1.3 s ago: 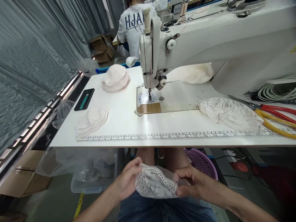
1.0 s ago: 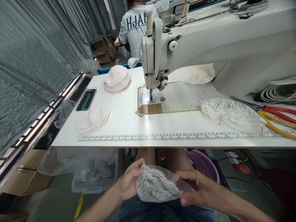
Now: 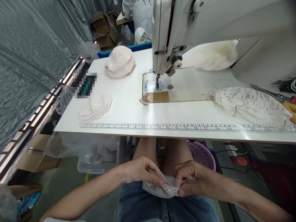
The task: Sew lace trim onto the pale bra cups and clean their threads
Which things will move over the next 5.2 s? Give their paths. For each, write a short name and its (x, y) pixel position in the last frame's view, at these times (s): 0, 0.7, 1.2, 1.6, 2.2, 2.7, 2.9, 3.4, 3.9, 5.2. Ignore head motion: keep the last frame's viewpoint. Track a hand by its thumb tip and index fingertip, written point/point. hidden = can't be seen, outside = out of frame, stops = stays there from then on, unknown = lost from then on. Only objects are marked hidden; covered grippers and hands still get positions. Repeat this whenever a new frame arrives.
white lace bra cup with scalloped trim: (163, 188) (166, 184) (173, 189) (173, 187) (170, 183) (171, 182) (171, 180) (172, 179) (167, 180) (166, 180)
left hand: (166, 186)/(168, 182) (173, 205)/(169, 182) (179, 210)/(166, 196) (167, 190)/(163, 183) (170, 186)/(168, 178) (171, 190)/(168, 179) (170, 189)/(167, 174) (173, 188)/(170, 180) (173, 186)/(168, 184) (170, 178)/(166, 174)
right hand: (179, 197)/(176, 196) (172, 194)/(172, 196) (177, 193)/(183, 201) (188, 201)/(187, 204) (177, 192)/(183, 192) (175, 186)/(181, 191) (174, 184)/(180, 190) (177, 182)/(177, 183) (172, 181)/(172, 185) (172, 181)/(172, 180)

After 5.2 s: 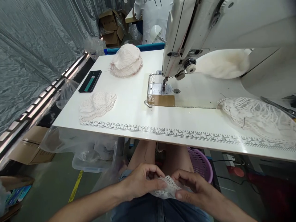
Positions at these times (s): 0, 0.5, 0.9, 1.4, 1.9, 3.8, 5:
white lace bra cup with scalloped trim: (166, 188) (168, 183) (165, 184) (167, 178) (158, 170) (158, 98) (157, 83)
left hand: (171, 186)/(166, 181) (164, 183)/(161, 182) (165, 182)/(164, 181) (165, 176)/(164, 174) (162, 178)/(159, 170) unknown
right hand: (173, 191)/(173, 189) (173, 188)/(179, 193) (168, 187)/(174, 193) (166, 178)/(172, 186) (160, 168)/(166, 177) (168, 102)/(162, 95) unknown

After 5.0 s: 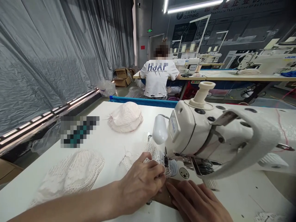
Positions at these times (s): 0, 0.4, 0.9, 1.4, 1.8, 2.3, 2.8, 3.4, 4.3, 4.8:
white lace bra cup with scalloped trim: (156, 159) (156, 155) (156, 161) outside hidden hidden hidden hidden hidden hidden
left hand: (164, 179)/(164, 181) (165, 179)/(164, 180) (160, 150)/(160, 157) outside/(155, 205) unknown

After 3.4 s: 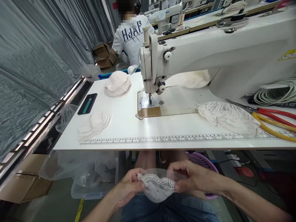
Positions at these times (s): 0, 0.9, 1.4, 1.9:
white lace bra cup with scalloped trim: (157, 187) (148, 187) (163, 194) (158, 193)
left hand: (148, 184)/(150, 177) (135, 179)/(136, 175) (139, 188)/(145, 187) (150, 192)/(156, 188)
right hand: (174, 192)/(170, 185) (169, 185)/(159, 170) (188, 195)/(176, 187) (169, 203)/(168, 200)

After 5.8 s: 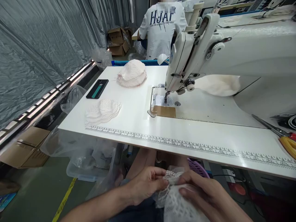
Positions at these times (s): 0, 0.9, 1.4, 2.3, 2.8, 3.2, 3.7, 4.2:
white lace bra cup with scalloped trim: (167, 184) (164, 188) (165, 187) (162, 191) (160, 193) (159, 192) (162, 197) (168, 198)
white lace bra cup with dark thread: hidden (167, 192) (166, 190) (163, 195) (160, 196) (161, 195) (164, 201) (169, 201)
left hand: (176, 182)/(179, 180) (168, 188)/(168, 187) (167, 192)/(162, 185) (165, 195)/(160, 191) (164, 196)/(163, 189) (157, 191)/(153, 188) (155, 200)/(152, 194) (162, 200)/(162, 195)

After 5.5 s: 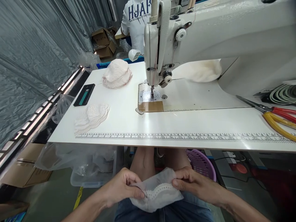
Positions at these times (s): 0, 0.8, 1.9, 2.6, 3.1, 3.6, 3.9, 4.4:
white lace bra cup with scalloped trim: (157, 190) (155, 189) (153, 191) (152, 197) (151, 195) (145, 188) (146, 188) (143, 188)
white lace bra cup with dark thread: (159, 194) (156, 193) (154, 195) (153, 200) (152, 198) (146, 191) (147, 190) (143, 191)
left hand: (148, 197)/(146, 195) (148, 198)/(143, 195) (145, 200)/(141, 196) (142, 217)/(136, 210) (140, 211)/(136, 206) (131, 202)/(127, 197) (134, 200)/(127, 193) (132, 193)/(139, 186)
right hand: (172, 184)/(170, 196) (167, 186)/(164, 192) (167, 186)/(170, 178) (161, 186)/(165, 187) (160, 182)/(162, 180) (156, 185)/(156, 187) (157, 185)/(159, 186) (156, 177)/(156, 183)

